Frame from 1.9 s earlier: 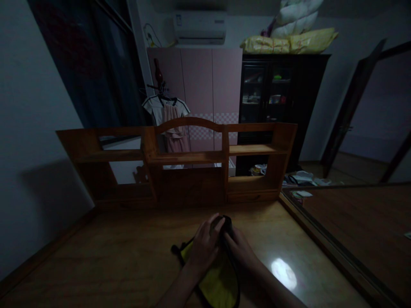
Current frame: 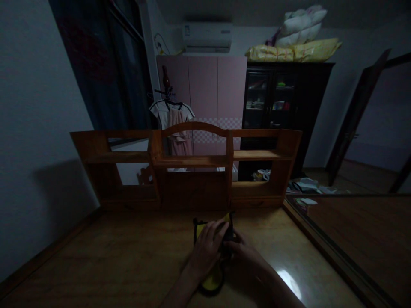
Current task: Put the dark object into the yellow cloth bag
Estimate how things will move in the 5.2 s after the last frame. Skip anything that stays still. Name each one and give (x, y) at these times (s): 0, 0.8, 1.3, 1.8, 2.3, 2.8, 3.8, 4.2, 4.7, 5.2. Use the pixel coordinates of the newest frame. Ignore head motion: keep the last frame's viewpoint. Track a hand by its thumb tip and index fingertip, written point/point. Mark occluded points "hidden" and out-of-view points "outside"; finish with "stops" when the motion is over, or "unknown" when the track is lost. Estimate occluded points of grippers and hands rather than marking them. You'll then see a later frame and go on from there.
yellow cloth with black trim: (213, 253) (209, 239) (212, 241) (214, 250) (213, 251) (214, 249) (213, 242) (218, 236) (220, 240) (220, 241)
left hand: (216, 244)/(228, 225) (225, 247)/(226, 223) (223, 251)/(228, 226) (226, 253)/(227, 225) (223, 251)/(226, 226) (226, 250)/(228, 226) (227, 248)/(226, 223) (229, 253)/(232, 226) (228, 254)/(229, 226) (226, 250)/(227, 224)

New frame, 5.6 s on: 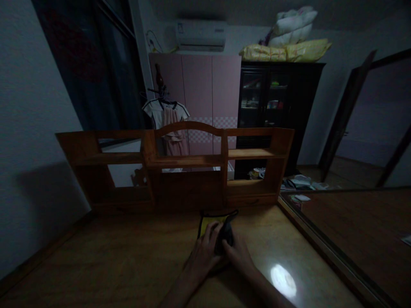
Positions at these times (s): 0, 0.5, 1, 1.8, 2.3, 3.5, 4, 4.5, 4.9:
yellow cloth with black trim: (215, 239) (215, 241) (216, 242) (217, 246) (217, 247) (215, 245) (212, 238) (213, 238) (214, 244)

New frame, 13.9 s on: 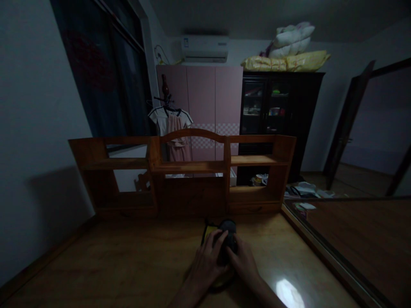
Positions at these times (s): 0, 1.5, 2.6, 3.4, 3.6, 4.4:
yellow cloth with black trim: (218, 252) (219, 257) (219, 269) (217, 260) stops
small dark object: (223, 252) (223, 251) (221, 249) (217, 244) (217, 244) (221, 248)
left hand: (226, 262)/(227, 233) (223, 263)/(226, 232) (219, 258)/(224, 230) (217, 252)/(218, 227) (218, 253)/(219, 228) (222, 258)/(225, 231)
right hand: (228, 247)/(227, 238) (229, 245)/(225, 242) (224, 245)/(226, 258) (226, 247)/(223, 231) (227, 246)/(224, 230) (228, 243)/(225, 237)

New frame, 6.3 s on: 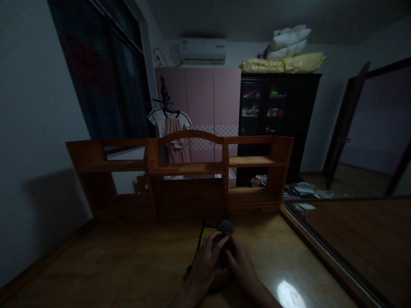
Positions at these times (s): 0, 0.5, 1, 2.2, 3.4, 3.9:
left hand: (223, 263)/(227, 238) (218, 262)/(227, 238) (212, 264)/(226, 236) (226, 266)/(230, 239) (222, 264)/(222, 232) (225, 269)/(227, 236)

